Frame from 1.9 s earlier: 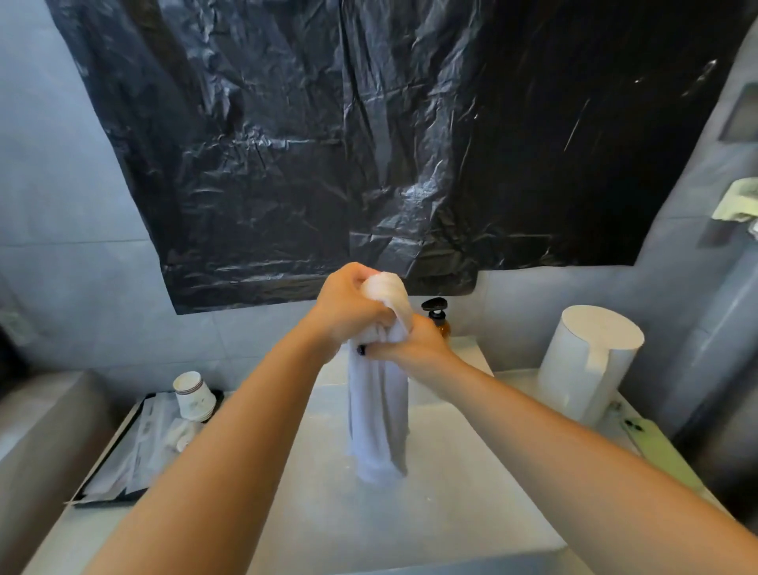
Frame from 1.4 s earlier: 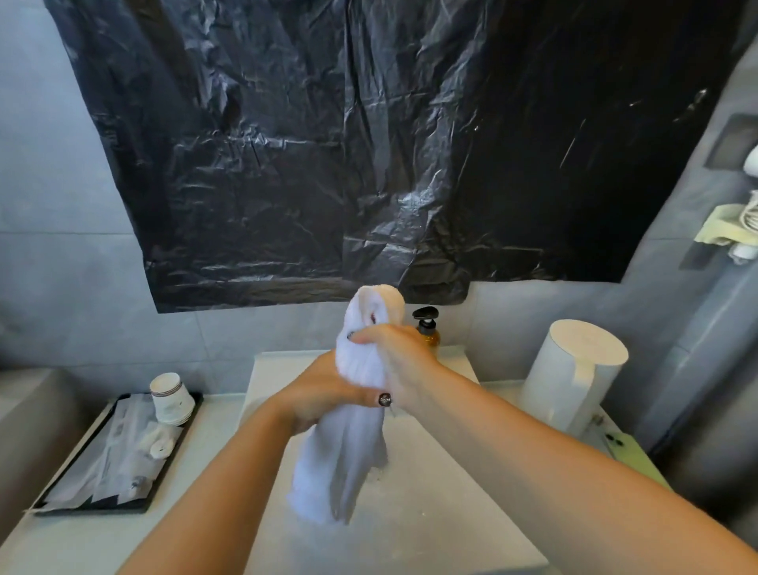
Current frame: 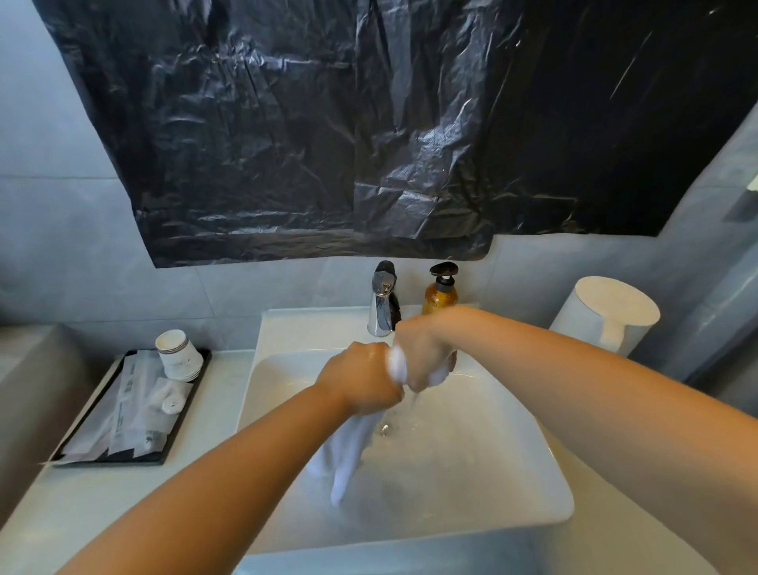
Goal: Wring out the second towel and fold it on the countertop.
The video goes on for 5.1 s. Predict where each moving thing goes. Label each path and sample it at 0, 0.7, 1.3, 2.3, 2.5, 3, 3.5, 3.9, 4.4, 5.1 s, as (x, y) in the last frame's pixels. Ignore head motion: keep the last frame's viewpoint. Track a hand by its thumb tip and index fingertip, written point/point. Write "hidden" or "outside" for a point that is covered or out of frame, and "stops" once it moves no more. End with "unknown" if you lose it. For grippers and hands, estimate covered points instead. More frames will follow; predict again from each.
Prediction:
white towel with orange lettering: (377, 397) (385, 390) (385, 400) (372, 363) (385, 342) (393, 332) (394, 336) (399, 289) (384, 318) (394, 311)
left hand: (396, 386)/(390, 373) (405, 368)/(419, 360) (408, 371)/(404, 370) (378, 316)/(365, 311) (391, 310)/(379, 315) (390, 307)/(402, 279) (412, 314)/(409, 284) (409, 359)/(421, 348) (337, 320)/(280, 387) (422, 376)/(391, 349)
right hand: (417, 384)/(424, 374) (408, 325)/(378, 300) (420, 336)/(414, 334) (384, 408)/(411, 325) (356, 363)/(409, 314) (375, 348)/(382, 348) (374, 366)/(367, 356) (360, 305)/(359, 297) (347, 328)/(360, 323) (371, 310)/(390, 299)

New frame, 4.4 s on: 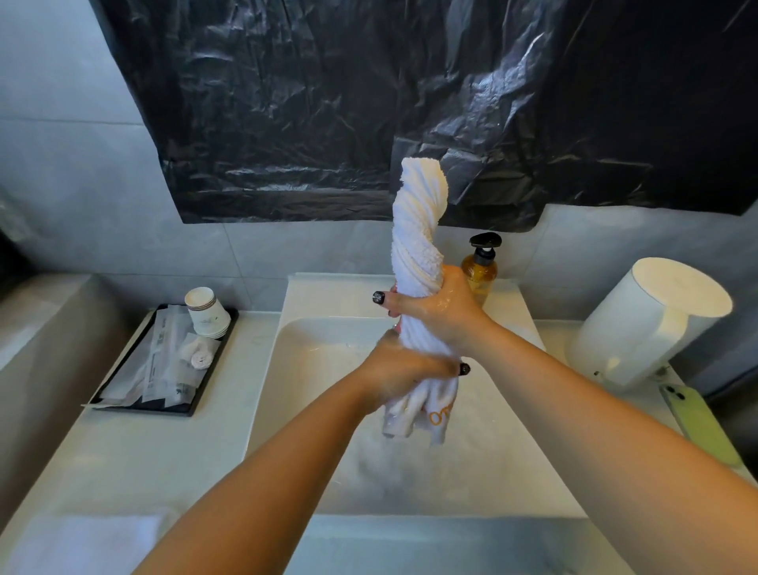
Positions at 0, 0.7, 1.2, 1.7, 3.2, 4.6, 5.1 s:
white towel with orange lettering: (419, 290) (431, 283) (449, 284) (495, 268) (489, 391) (470, 303) (482, 308)
left hand: (369, 289)/(305, 355) (456, 355)/(424, 324) (433, 331)/(444, 298) (492, 307)/(523, 316) (420, 362)/(442, 320) (391, 269)/(410, 229) (406, 347)/(413, 342)
right hand: (379, 298)/(393, 294) (405, 280)/(427, 270) (454, 335)/(498, 241) (543, 194)/(550, 192) (478, 346)/(461, 359) (533, 334)/(497, 349) (588, 273)/(549, 216)

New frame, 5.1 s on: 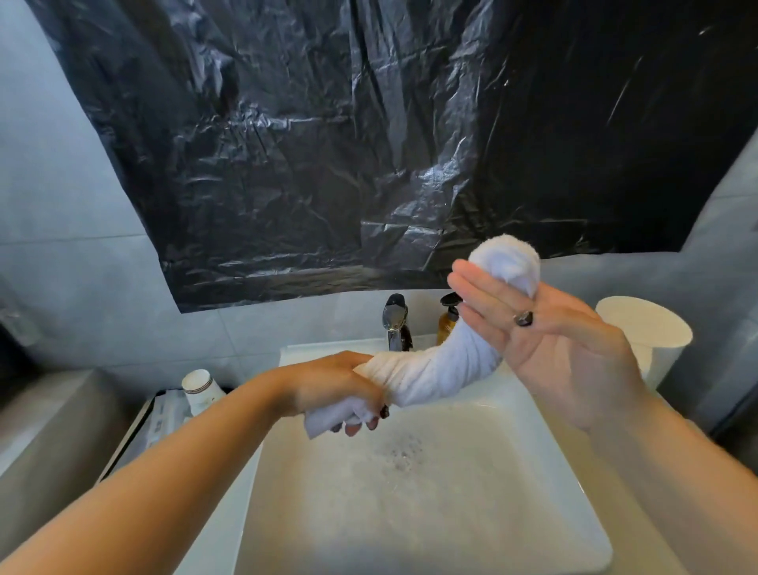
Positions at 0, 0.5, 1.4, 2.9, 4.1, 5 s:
white towel with orange lettering: (436, 370) (423, 365) (417, 417) (296, 443) (295, 473) (267, 442)
left hand: (379, 411)/(386, 406) (388, 399)/(396, 402) (387, 400)/(387, 373) (291, 470)/(277, 455) (302, 498)/(285, 497) (271, 463)/(259, 455)
right hand: (502, 336)/(473, 290) (441, 368)/(430, 317) (422, 454)/(424, 438) (382, 469)/(387, 458) (417, 439)/(420, 468) (387, 298)/(393, 300)

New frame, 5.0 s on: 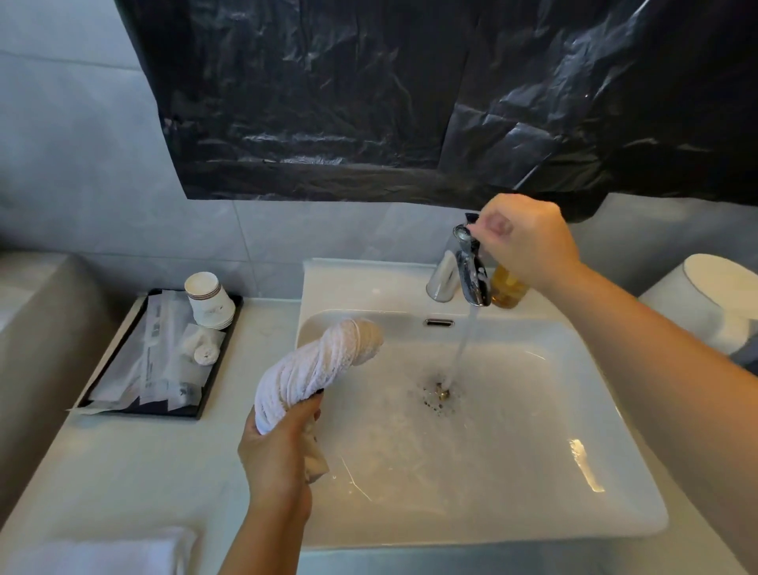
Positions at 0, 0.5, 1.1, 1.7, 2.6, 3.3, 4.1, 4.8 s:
white towel with orange lettering: (308, 373) (300, 379) (327, 390) (383, 389) (463, 382) (468, 368) (516, 353) (465, 332)
left hand: (314, 398)/(297, 386) (310, 407)/(290, 388) (331, 423)/(316, 399) (402, 424)/(377, 404) (470, 333)/(477, 343) (481, 327)/(482, 317) (475, 284)/(509, 298) (469, 231)/(472, 260)
right hand: (475, 219)/(481, 222) (434, 330)/(425, 327) (462, 426)/(449, 398) (444, 346)/(421, 359) (487, 321)/(483, 321) (491, 355)/(494, 329) (503, 254)/(483, 272) (506, 285)/(495, 321)

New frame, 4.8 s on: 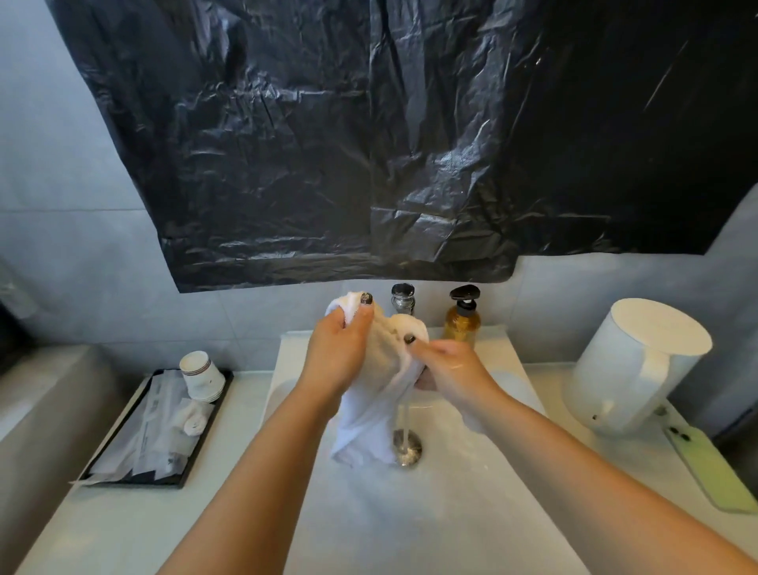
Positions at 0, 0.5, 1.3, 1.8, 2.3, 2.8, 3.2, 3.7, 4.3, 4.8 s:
white towel with orange lettering: (374, 379) (397, 377) (420, 375) (412, 408) (424, 364) (413, 397) (410, 416) (413, 479) (410, 486) (389, 462)
left hand: (363, 300)/(373, 321) (313, 277)/(314, 298) (282, 304)/(288, 297) (300, 378)/(297, 363) (289, 296)/(281, 269) (265, 308)/(260, 323) (300, 327)/(293, 337) (308, 489)/(289, 494) (345, 473)/(306, 468) (376, 405)/(408, 429)
right hand: (405, 339)/(408, 370) (509, 254)/(505, 276) (561, 249)/(566, 257) (535, 303)/(529, 306) (567, 255)/(576, 268) (586, 311)/(572, 301) (526, 336)/(533, 333) (551, 471)/(579, 481) (464, 451)/(500, 437) (373, 459)/(379, 428)

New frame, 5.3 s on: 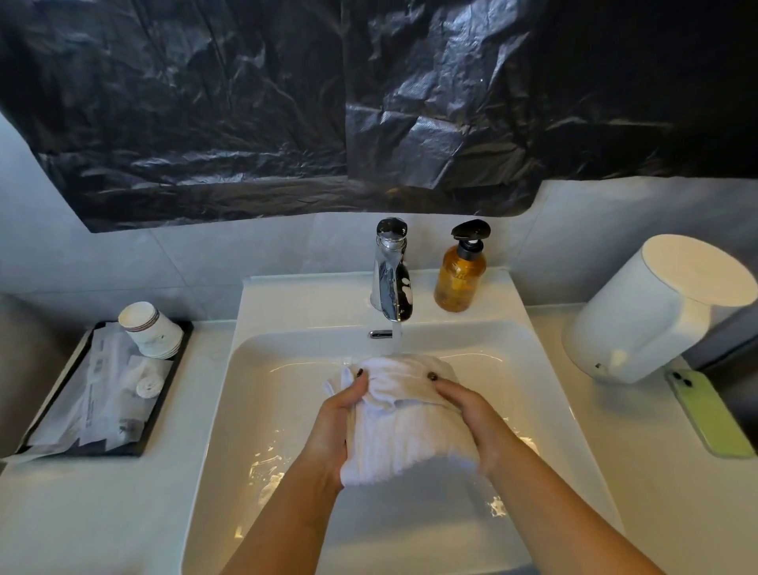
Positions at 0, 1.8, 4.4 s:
white towel with orange lettering: (400, 421) (390, 386) hidden
left hand: (372, 374)/(394, 375) (425, 397)/(414, 383) unknown
right hand: (425, 387)/(406, 397) (379, 329)/(389, 326) (434, 455)/(423, 479)

